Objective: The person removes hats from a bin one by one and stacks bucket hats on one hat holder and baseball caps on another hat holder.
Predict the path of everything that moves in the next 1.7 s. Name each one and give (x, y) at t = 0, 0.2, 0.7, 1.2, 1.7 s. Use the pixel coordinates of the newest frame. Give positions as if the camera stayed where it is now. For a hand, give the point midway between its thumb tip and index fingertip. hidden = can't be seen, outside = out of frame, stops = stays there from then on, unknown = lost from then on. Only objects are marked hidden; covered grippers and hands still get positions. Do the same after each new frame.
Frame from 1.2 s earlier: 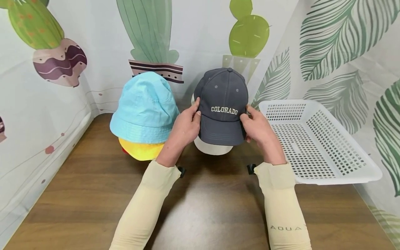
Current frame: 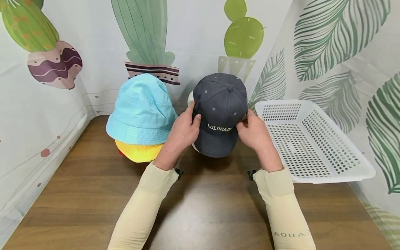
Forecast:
dark gray COLORADO baseball cap: (221, 117) (221, 115) (216, 107) (218, 116) (217, 118)
right hand: (236, 116) (238, 113) (234, 106) (233, 115) (233, 115)

